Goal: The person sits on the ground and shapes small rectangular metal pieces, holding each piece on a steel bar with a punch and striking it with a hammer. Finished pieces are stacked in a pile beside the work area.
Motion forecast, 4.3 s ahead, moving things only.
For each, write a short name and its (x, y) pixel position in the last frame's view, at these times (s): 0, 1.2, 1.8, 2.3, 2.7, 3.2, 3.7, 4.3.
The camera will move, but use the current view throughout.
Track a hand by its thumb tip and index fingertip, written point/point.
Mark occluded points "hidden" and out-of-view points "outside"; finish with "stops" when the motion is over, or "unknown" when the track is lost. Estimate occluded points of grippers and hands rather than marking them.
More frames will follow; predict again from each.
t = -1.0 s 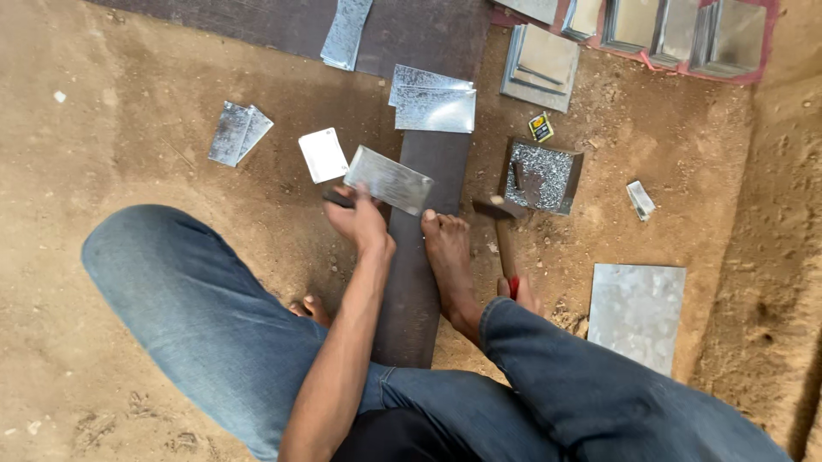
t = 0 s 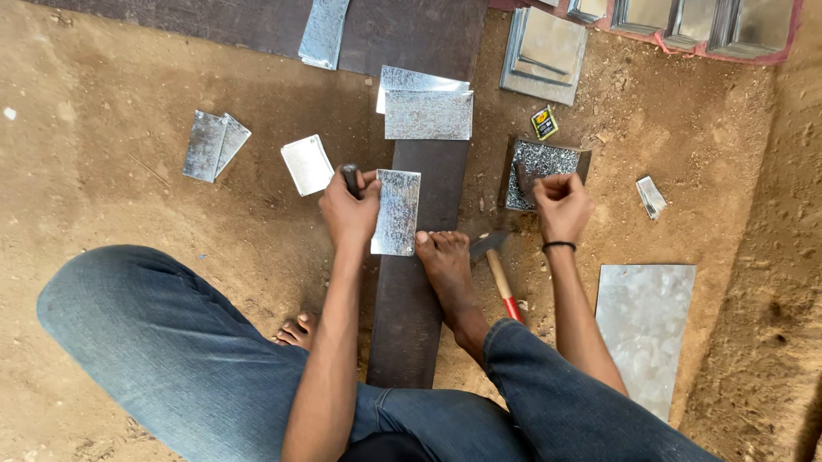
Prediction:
hammer with red-banded wooden handle: (497, 272) (497, 272) (555, 252) (575, 226) (499, 207) (500, 199) (469, 208) (495, 214)
steel punch: (352, 180) (358, 158) (425, 172) (416, 156) (429, 167) (420, 158) (392, 145) (432, 169)
left hand: (375, 183)/(360, 192) (372, 158)/(365, 147) (424, 177)/(427, 157) (421, 168)/(421, 147) (426, 176)/(430, 154) (420, 166)/(425, 144) (398, 151)/(400, 134) (427, 177)/(428, 153)
right hand: (537, 180)/(543, 181) (432, 221)/(442, 208) (424, 242)/(415, 225) (553, 286)/(541, 280) (517, 267)/(518, 263) (511, 260)/(511, 261) (487, 254)/(497, 251) (515, 275)/(527, 270)

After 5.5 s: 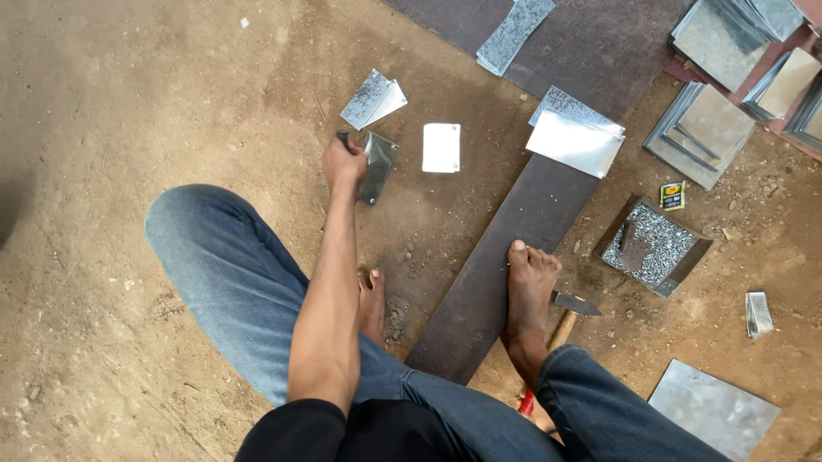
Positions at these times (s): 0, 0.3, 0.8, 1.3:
steel punch: (345, 142) (384, 95) (487, 127) (520, 148)
small stack of shiny metal sheets: (575, 133) (575, 133) (568, 133) (575, 163)
left hand: (368, 151)/(353, 141) (413, 109)/(392, 108) (521, 137)/(508, 126) (536, 160)/(531, 149)
right hand: (517, 248)/(512, 256) (576, 257)/(582, 253) (576, 156)/(608, 118) (598, 185)/(615, 175)

